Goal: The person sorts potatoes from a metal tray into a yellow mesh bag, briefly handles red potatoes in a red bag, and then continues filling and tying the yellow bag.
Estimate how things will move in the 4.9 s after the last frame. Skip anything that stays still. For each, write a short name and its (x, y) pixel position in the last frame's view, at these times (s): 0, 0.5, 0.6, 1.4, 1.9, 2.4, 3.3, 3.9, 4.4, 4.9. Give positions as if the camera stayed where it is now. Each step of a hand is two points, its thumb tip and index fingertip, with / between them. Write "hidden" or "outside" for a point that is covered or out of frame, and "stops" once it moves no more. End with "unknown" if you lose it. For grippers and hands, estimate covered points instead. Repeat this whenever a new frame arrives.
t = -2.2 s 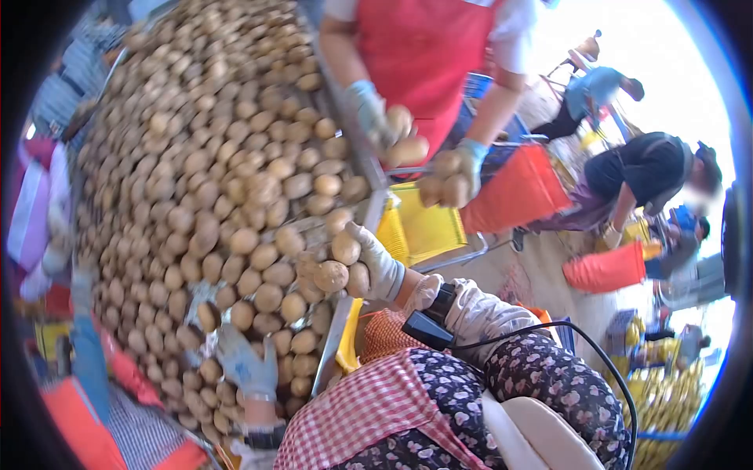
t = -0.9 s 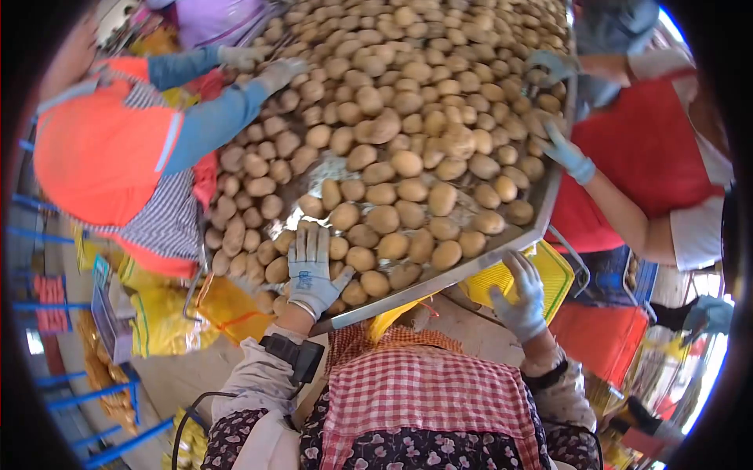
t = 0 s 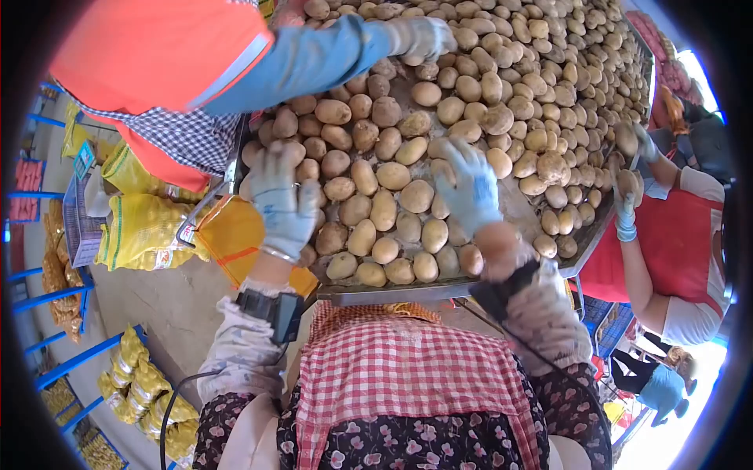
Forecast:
handful of potatoes: hidden (470, 147) (483, 156) (422, 226) (456, 173) (443, 172) (449, 199) (423, 197) (447, 209) (437, 231)
left hand: (320, 183)/(296, 144) (318, 169)/(309, 144) (332, 181)/(320, 154) (342, 125)/(330, 91) (339, 123)/(336, 107) (325, 99)/(331, 84) (335, 116)/(327, 99) (350, 108)/(348, 94) (330, 125)/(308, 110) (430, 207)/(433, 178)
right hand: (435, 176)/(440, 150) (467, 141)/(458, 138) (493, 144)/(474, 141) (406, 240)/(412, 220) (438, 179)/(460, 158) (426, 176)/(448, 158) (436, 203)/(437, 177) (426, 193)/(417, 167) (438, 209)/(427, 185) (427, 237)/(429, 211)

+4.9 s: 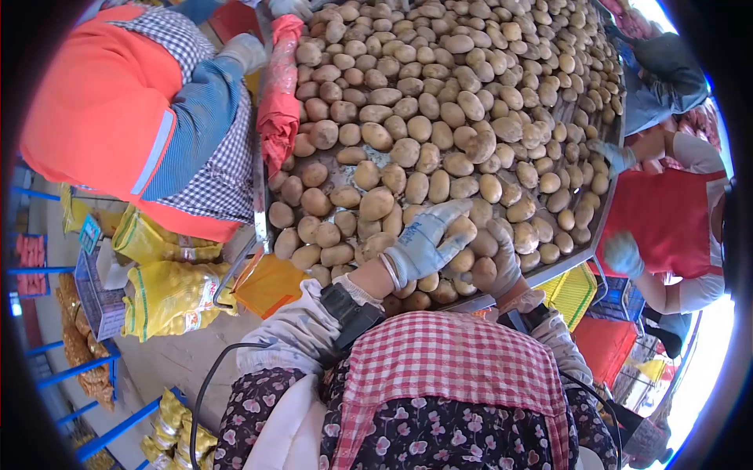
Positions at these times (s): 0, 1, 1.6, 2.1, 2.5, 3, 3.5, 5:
handful of potatoes: (473, 253) (583, 336) (639, 373) hidden hidden hidden hidden hidden
left hand: (464, 234)/(461, 207) (380, 225)/(383, 186) (593, 320)/(585, 299) (578, 308)/(590, 285) (404, 254)/(382, 216) (368, 267)/(348, 224) (343, 265)/(329, 233) (385, 147)/(379, 124)
right hand: (465, 259)/(461, 236) (596, 336)/(589, 320) (633, 358)/(626, 346) (631, 366)/(625, 353) (581, 298)/(586, 284) (463, 283)/(458, 243) (419, 287)/(406, 252) (481, 200)/(458, 193)

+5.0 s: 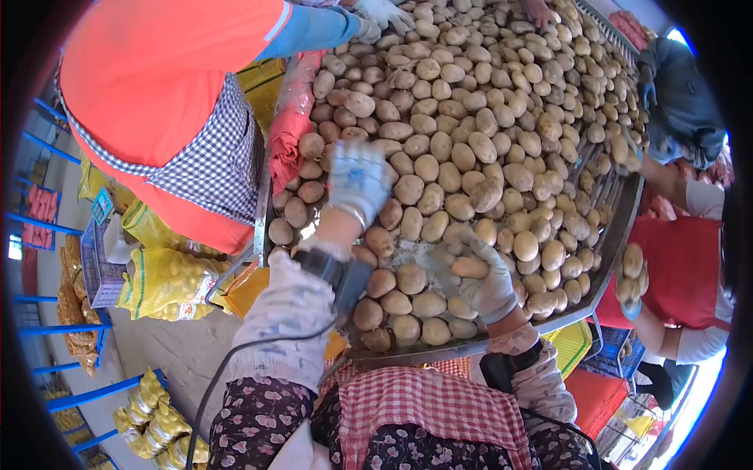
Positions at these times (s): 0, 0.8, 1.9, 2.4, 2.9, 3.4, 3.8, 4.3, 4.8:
handful of potatoes: (468, 266) (465, 257) (487, 248) (468, 275) (493, 280) (497, 299) (481, 295) (480, 300) (486, 307)
small brown potato: hidden hidden hidden hidden hidden hidden (290, 188) (290, 184) (356, 176)
left hand: (391, 179)/(389, 154) (359, 198)/(357, 172) (378, 177)/(372, 149) (422, 183)/(410, 170) (344, 197)/(337, 168) (337, 206)/(337, 182) (297, 202)/(295, 189) (306, 191)/(298, 177) (370, 189)/(359, 163)
right hand: (479, 248)/(457, 237) (481, 229)/(464, 223) (516, 228)/(478, 219) (497, 249)/(462, 245) (524, 266)/(487, 256) (529, 297)/(498, 277) (515, 281)/(492, 284) (506, 285)/(482, 284) (519, 291)/(483, 277)

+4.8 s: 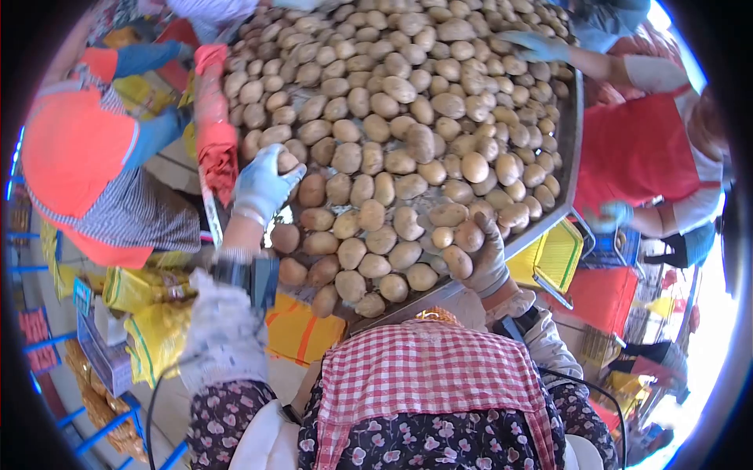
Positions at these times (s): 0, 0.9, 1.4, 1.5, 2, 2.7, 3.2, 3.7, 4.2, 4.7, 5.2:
handful of potatoes: (456, 237) (597, 293) (636, 307) (632, 304) hidden hidden hidden hidden hidden hidden hidden
small brown potato: (286, 161) (599, 279) hidden hidden hidden hidden hidden hidden hidden hidden hidden
handful of potatoes: hidden hidden hidden hidden hidden hidden hidden hidden hidden (498, 182) (491, 227)
left hand: (303, 168)/(285, 148) (601, 289)/(612, 278) (595, 266)/(595, 253) (580, 245)/(578, 229) (399, 237)/(374, 201) (336, 287)/(290, 274) (380, 277)/(356, 239) (391, 266)/(375, 227) (358, 260)/(337, 237) (355, 238)/(332, 201) (375, 216)/(367, 184)
right hand: (483, 210)/(442, 209) (605, 290)/(596, 273) (638, 331)/(634, 312) (636, 326)/(632, 311) (562, 240)/(563, 224) (435, 250)/(427, 212) (455, 252)/(451, 232) (426, 248)/(427, 232) (437, 192)/(433, 162) (486, 177)/(486, 170) (483, 221)/(474, 219)

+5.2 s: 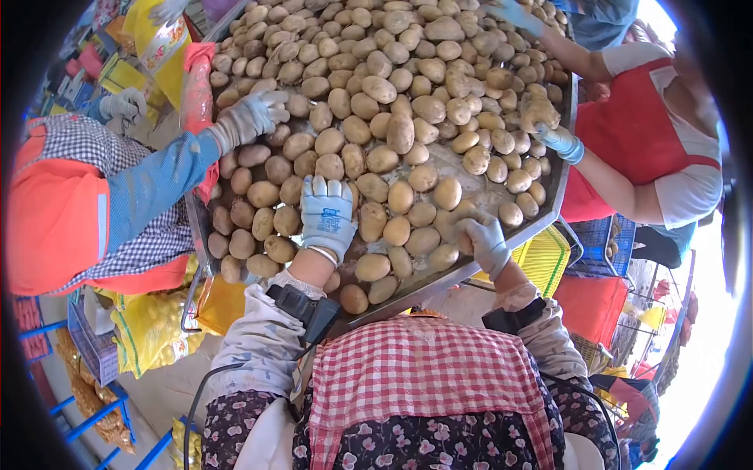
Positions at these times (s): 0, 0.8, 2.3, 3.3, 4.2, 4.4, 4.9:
handful of potatoes: (467, 233) (407, 225) (570, 328) hidden hidden hidden hidden
left hand: (349, 217)/(342, 185) (377, 192)/(370, 160) (418, 240)/(414, 201) (381, 205)/(361, 169) (342, 265)/(324, 235) (366, 265)/(358, 232) (367, 262)/(353, 236)
right hand: (458, 226)/(449, 224) (397, 242)/(403, 221) (588, 330)/(577, 317) (551, 268)/(553, 258) (446, 256)/(444, 242) (424, 223)/(429, 195) (466, 182)/(426, 179)

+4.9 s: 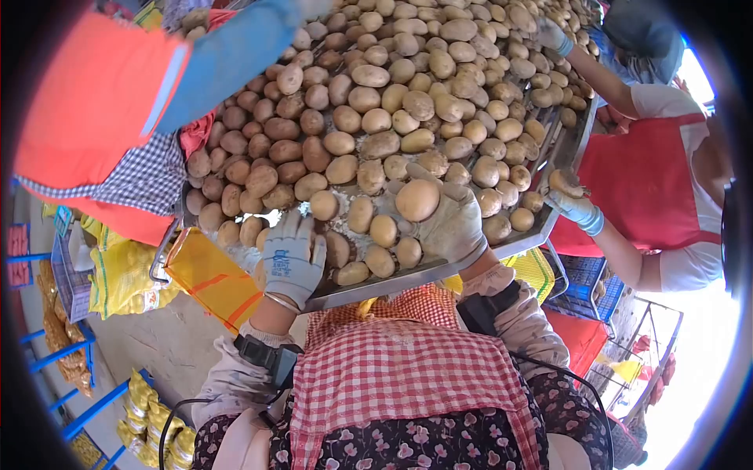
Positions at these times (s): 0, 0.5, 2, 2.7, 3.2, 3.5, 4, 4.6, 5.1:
large oval potato: (416, 200) (495, 220) (551, 211) (537, 291) hidden hidden hidden hidden hidden
left hand: (330, 243)/(321, 213) (349, 226)/(345, 199) (411, 213)/(409, 168) (415, 212)/(421, 168) (351, 212)/(342, 179) (290, 224)/(268, 197) (283, 254)/(255, 219) (292, 215)/(279, 179) (318, 232)/(299, 192)
right hand: (447, 176)/(407, 166) (497, 195)/(487, 191) (551, 228)/(558, 196) (558, 275)/(531, 274) (470, 240)/(475, 218) (432, 254)/(436, 229) (374, 253)/(362, 211) (366, 205)/(370, 186) (353, 191)/(360, 156)

